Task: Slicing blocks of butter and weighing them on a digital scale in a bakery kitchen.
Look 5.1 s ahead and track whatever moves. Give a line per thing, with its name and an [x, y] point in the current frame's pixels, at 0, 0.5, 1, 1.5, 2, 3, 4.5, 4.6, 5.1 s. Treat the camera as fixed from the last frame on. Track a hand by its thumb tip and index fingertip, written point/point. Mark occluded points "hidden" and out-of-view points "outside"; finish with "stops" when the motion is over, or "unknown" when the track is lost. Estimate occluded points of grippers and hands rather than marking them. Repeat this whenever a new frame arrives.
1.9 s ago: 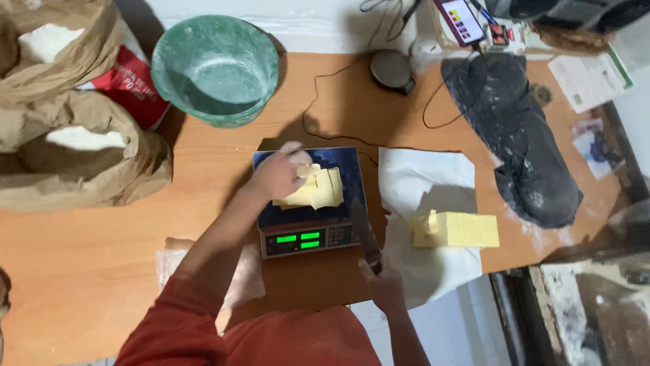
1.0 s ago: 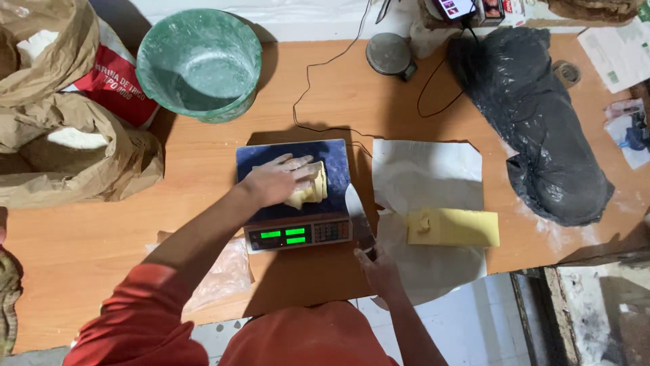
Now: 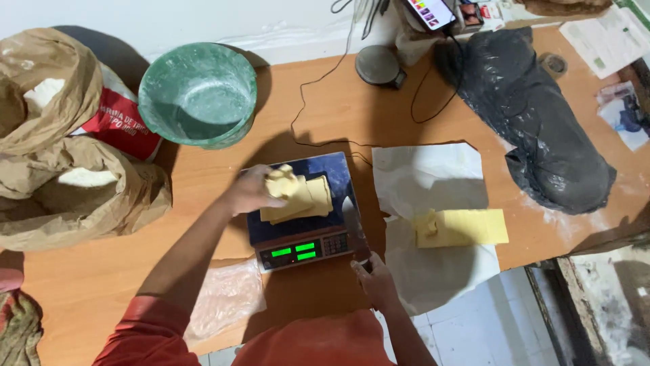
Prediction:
kitchen knife: [355, 232] [325, 236] [318, 223] [337, 214] [299, 202] [304, 209] [312, 235] [301, 246] [360, 265]
squared stack of butter slices: [315, 196] [318, 193] [316, 197] [316, 194] [322, 190] [322, 190] [293, 237] [281, 249] [238, 286]
ragged stack of butter pieces: [283, 193] [297, 191] [284, 191] [286, 196] [290, 194] [287, 193] [266, 195] stops
left hand: [283, 201]/[273, 175] [289, 216]/[288, 170] [284, 212]/[278, 161] [273, 209]/[282, 175] [280, 212]/[284, 172] [277, 208]/[279, 171] [278, 245]/[287, 230] [270, 264]/[280, 249] [225, 300]/[229, 282]
right hand: [354, 260]/[358, 260] [329, 266]/[337, 273] [326, 256]/[340, 256] [342, 246]/[346, 235] [303, 232]/[319, 220] [313, 243]/[320, 221] [345, 250]/[341, 270] [337, 255]/[337, 274] [387, 251]/[391, 252]

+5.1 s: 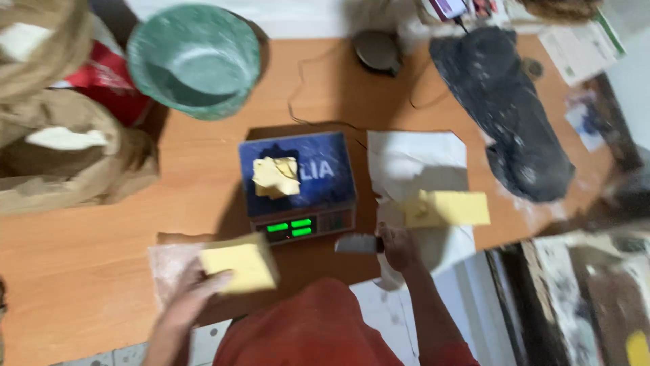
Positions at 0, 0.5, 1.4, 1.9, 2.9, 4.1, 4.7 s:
kitchen knife: [361, 244] [395, 229] [389, 230] stops
squared stack of butter slices: [240, 264] [206, 295] [185, 259] [188, 253] [185, 268] stops
ragged stack of butter pieces: [275, 176] [275, 176] [275, 176] [275, 176] [250, 175] [152, 262] [170, 278]
left hand: [229, 277]/[231, 260] [198, 300]/[201, 291] [173, 266]/[175, 254] [179, 259]/[167, 251] [228, 293]/[226, 280] [149, 314]/[143, 300] [255, 323]/[250, 296]
right hand: [384, 232]/[385, 233] [391, 253]/[398, 251] [220, 283]/[216, 270] [230, 281]/[221, 268] [261, 190]/[239, 151] [161, 284]/[144, 232] [293, 299]/[304, 264]

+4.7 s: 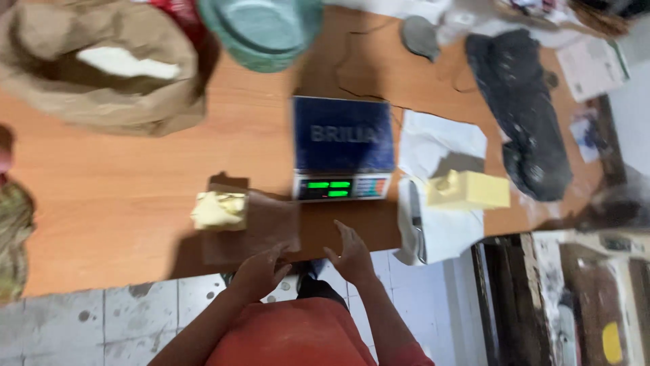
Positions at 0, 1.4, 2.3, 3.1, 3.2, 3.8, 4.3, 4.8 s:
kitchen knife: [416, 216] [493, 216] [477, 208] [464, 208] [462, 208] [442, 213] [434, 215] [487, 200]
halved butter slice: hidden hidden [488, 197] [488, 197] [488, 197] [488, 197] [488, 197] [504, 193]
left hand: [288, 268]/[284, 244] [447, 237]/[445, 226] [495, 184]/[513, 179] [486, 173]/[492, 178] [483, 174]/[489, 178] [472, 177]/[476, 182] [493, 175]/[494, 162] [497, 210]/[506, 178]
right hand: [324, 253]/[337, 222] [496, 234]/[496, 241] [479, 233]/[479, 231] [463, 228]/[463, 232] [460, 228]/[463, 231] [443, 233]/[447, 225] [435, 236]/[434, 236] [486, 222]/[492, 217]

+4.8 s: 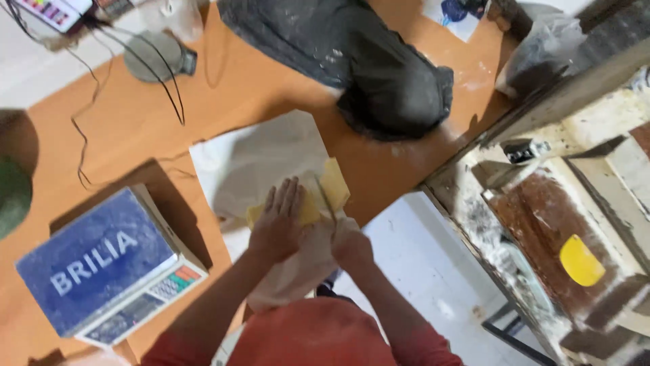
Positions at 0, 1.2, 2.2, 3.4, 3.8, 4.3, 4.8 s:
kitchen knife: [326, 200] [333, 227] [295, 233] [280, 248] [270, 253] [288, 244] hidden
halved butter slice: [335, 184] [253, 262] [256, 259] [265, 237] [246, 241] [274, 245] [292, 216]
left hand: [312, 232]/[298, 188] [231, 284]/[229, 261] [251, 268]/[230, 242] [250, 255]/[244, 239] [227, 259]/[226, 244] [242, 250]/[240, 232] [304, 225]/[299, 206]
right hand: [333, 231]/[339, 219] [386, 222]/[383, 217] [315, 273]/[324, 265] [295, 282]/[299, 259] [291, 287]/[294, 265] [304, 276]/[308, 259] [307, 283]/[307, 277]

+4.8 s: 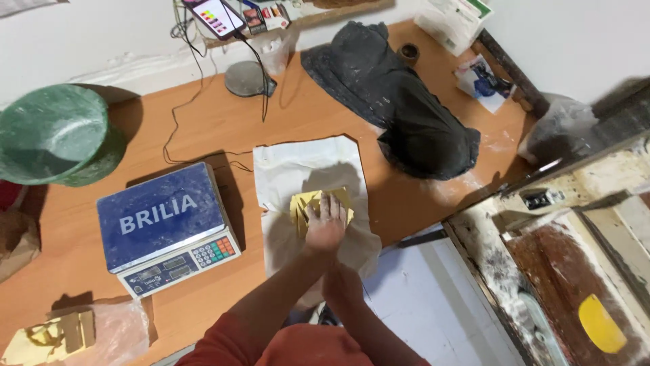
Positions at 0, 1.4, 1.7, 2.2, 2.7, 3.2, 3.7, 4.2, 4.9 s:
kitchen knife: hidden [318, 212] [335, 204] [353, 265] [369, 239] [343, 211] [341, 213] [336, 215] [334, 226]
halved butter slice: [330, 205] [316, 201] [304, 196] [164, 211] stops
left hand: [337, 218]/[336, 201] [318, 216]/[299, 195] [311, 213]/[298, 195] [170, 215]/[168, 213] [291, 218]/[282, 196] [318, 201]/[330, 178] [313, 193]/[332, 182] [303, 187]/[321, 187] [317, 185]/[328, 192]
right hand: [329, 272]/[329, 268] [344, 219]/[344, 228] [352, 230]/[355, 235] [369, 288]/[369, 275] [367, 268]/[375, 267] [345, 237]/[355, 235] [343, 243]/[352, 234] [338, 241]/[345, 232] [342, 238]/[340, 241]

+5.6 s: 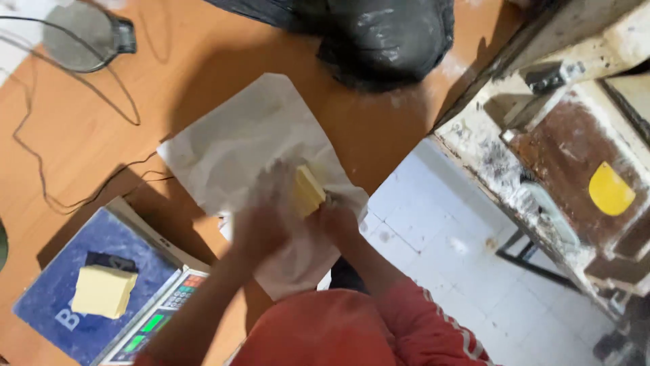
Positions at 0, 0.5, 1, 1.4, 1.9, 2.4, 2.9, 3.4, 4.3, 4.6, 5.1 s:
kitchen knife: [321, 197] [324, 181] [329, 208] [372, 213] [301, 224] [300, 227] [305, 219] [311, 233] [320, 263] [320, 266] [302, 283]
halved butter slice: [311, 185] [331, 165] [332, 233] [295, 253] [301, 213] [291, 216] [281, 218] [295, 208] [71, 277] [78, 278] [75, 312]
left hand: [285, 212]/[283, 166] [314, 240]/[296, 195] [315, 255]/[305, 229] [278, 266]/[271, 249] [284, 235]/[273, 226] [280, 236]/[272, 226] [268, 227]/[263, 213] [291, 211]/[277, 199] [64, 288]/[37, 277] [52, 287]/outside [274, 337]/[269, 320]
right hand: [321, 218]/[325, 215] [343, 210]/[344, 209] [369, 225]/[359, 212] [424, 212]/[413, 202] [335, 263]/[344, 254] [333, 275]/[338, 245] [336, 262]/[334, 238] [336, 265]/[332, 233] [345, 293]/[352, 285] [342, 299]/[350, 293] [324, 314]/[333, 305]

